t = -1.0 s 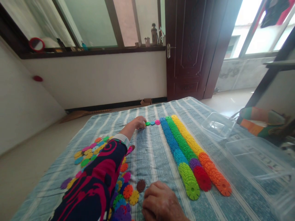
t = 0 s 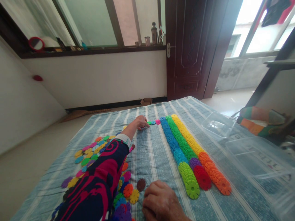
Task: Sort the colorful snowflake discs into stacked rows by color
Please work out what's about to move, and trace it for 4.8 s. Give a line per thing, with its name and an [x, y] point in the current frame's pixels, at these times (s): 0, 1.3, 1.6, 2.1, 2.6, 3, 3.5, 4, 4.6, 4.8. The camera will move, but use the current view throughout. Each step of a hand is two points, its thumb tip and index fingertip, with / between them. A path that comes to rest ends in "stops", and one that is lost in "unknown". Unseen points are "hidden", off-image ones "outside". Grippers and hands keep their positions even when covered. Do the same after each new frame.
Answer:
left hand: [150, 127]/[148, 125] [149, 126]/[150, 121] [153, 125]/[153, 119] [154, 125]/[154, 120] [159, 123]/[158, 121] [158, 122]/[157, 119] [143, 129]/[143, 130] [117, 159]/[121, 161] [129, 154]/[128, 154] [129, 152]/[128, 155]
right hand: [145, 207]/[146, 212] [143, 209]/[147, 212] [145, 208]/[147, 213] [145, 207]/[147, 211] [145, 207]/[148, 212] [145, 208]/[148, 212] [146, 207]/[147, 218] [147, 210]/outside stops

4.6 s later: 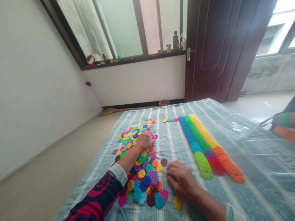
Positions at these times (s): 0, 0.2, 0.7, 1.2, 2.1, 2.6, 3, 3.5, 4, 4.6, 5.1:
pink snowflake disc: [154, 137] [154, 137] [155, 136] [157, 135] [157, 136] [173, 118] [176, 118] stops
left hand: [154, 139]/[152, 140] [153, 138]/[152, 140] [156, 131]/[156, 135] [154, 133]/[155, 135] [158, 135]/[157, 136] [173, 118]/[174, 119] [176, 117]/[176, 118] [165, 120]/[166, 121] [145, 142]/[145, 144] [150, 141]/[149, 141] [150, 139]/[149, 140]
right hand: [168, 174]/[168, 182] [168, 173]/[168, 181] [167, 174]/[168, 179] [166, 173]/[168, 178] [167, 173]/[169, 178] [165, 174]/[167, 175] [164, 172]/[167, 175] [166, 174]/[167, 177] [167, 173]/[168, 181] stops

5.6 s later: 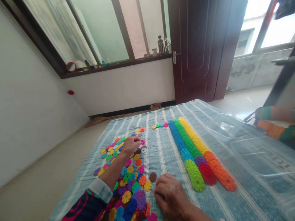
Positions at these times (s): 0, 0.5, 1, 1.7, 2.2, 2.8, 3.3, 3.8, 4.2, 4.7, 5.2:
pink snowflake disc: [142, 142] [163, 126] [166, 125] [166, 125] [166, 125] [166, 125] [166, 125] hidden hidden hidden hidden
pink snowflake disc: hidden hidden hidden hidden hidden [137, 141] [160, 129] [166, 125] stops
left hand: [141, 142]/[141, 143] [161, 127]/[163, 126] [165, 125]/[166, 124] [141, 138]/[143, 140] [136, 143]/[136, 146] [137, 143]/[137, 142] [159, 130]/[160, 129] [164, 125]/[165, 125] [162, 125]/[163, 124] [136, 141]/[137, 142] [128, 164]/[128, 164]

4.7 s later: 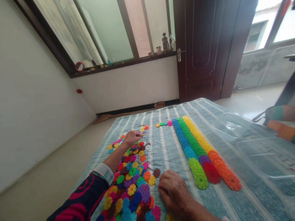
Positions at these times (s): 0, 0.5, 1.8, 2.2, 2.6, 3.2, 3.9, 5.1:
pink snowflake disc: hidden [133, 161] [167, 124] [170, 123] stops
pink snowflake disc: hidden hidden hidden hidden hidden [147, 167] [150, 161] [150, 163]
left hand: [141, 138]/[142, 139] [133, 159]/[133, 159] [167, 125]/[167, 125] [169, 124]/[170, 123] [162, 125]/[163, 125] [139, 162]/[139, 166] [152, 163]/[151, 162] [154, 162]/[151, 161]
right hand: [160, 187]/[162, 195] [161, 188]/[162, 197] [159, 189]/[160, 192] [158, 188]/[160, 191] [159, 187]/[161, 192] [161, 189]/[162, 197] [164, 184]/[163, 189] [166, 183]/[165, 187]

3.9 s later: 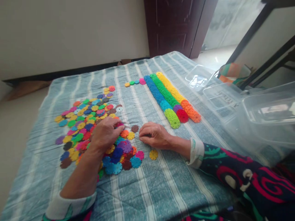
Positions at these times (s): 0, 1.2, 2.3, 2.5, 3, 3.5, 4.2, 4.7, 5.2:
pink snowflake disc: [120, 125] [120, 125] [133, 92] [136, 86] [139, 84] [138, 84] [137, 83] [140, 86] [140, 86]
left hand: [123, 126]/[122, 125] [125, 124]/[121, 125] [133, 92]/[134, 93] [135, 87]/[137, 86] [138, 85]/[141, 84] [135, 85]/[136, 84] [135, 87]/[136, 87] [97, 112]/[99, 115] [105, 143]/[108, 145]
right hand: [140, 138]/[139, 142] [141, 137]/[141, 141] [138, 143]/[138, 146] [138, 144]/[139, 147] [138, 145]/[137, 147] [137, 145]/[137, 147] [138, 144]/[137, 146] [139, 145]/[138, 150] [140, 145]/[140, 151]

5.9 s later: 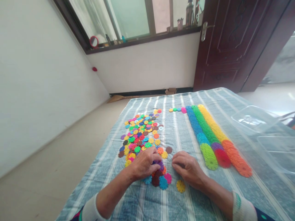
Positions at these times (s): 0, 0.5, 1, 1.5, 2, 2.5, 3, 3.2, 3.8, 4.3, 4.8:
pink snowflake disc: hidden hidden hidden hidden hidden hidden hidden hidden [155, 141] [157, 131] [183, 110]
left hand: [159, 167]/[161, 166] [161, 166]/[164, 168] [140, 149]/[144, 147] [137, 147]/[141, 147] [139, 147]/[142, 147] [143, 148]/[144, 146] [140, 146]/[143, 147] [136, 136]/[139, 137] [127, 132]/[130, 132] stops
right hand: [174, 163]/[171, 169] [174, 165]/[171, 170] [174, 166]/[172, 171] [147, 170]/[143, 166] [154, 142]/[154, 141] [157, 146]/[157, 146] [155, 149]/[155, 151] [159, 143]/[159, 145] [155, 142]/[156, 142] [158, 128]/[156, 131] [181, 108]/[182, 108]

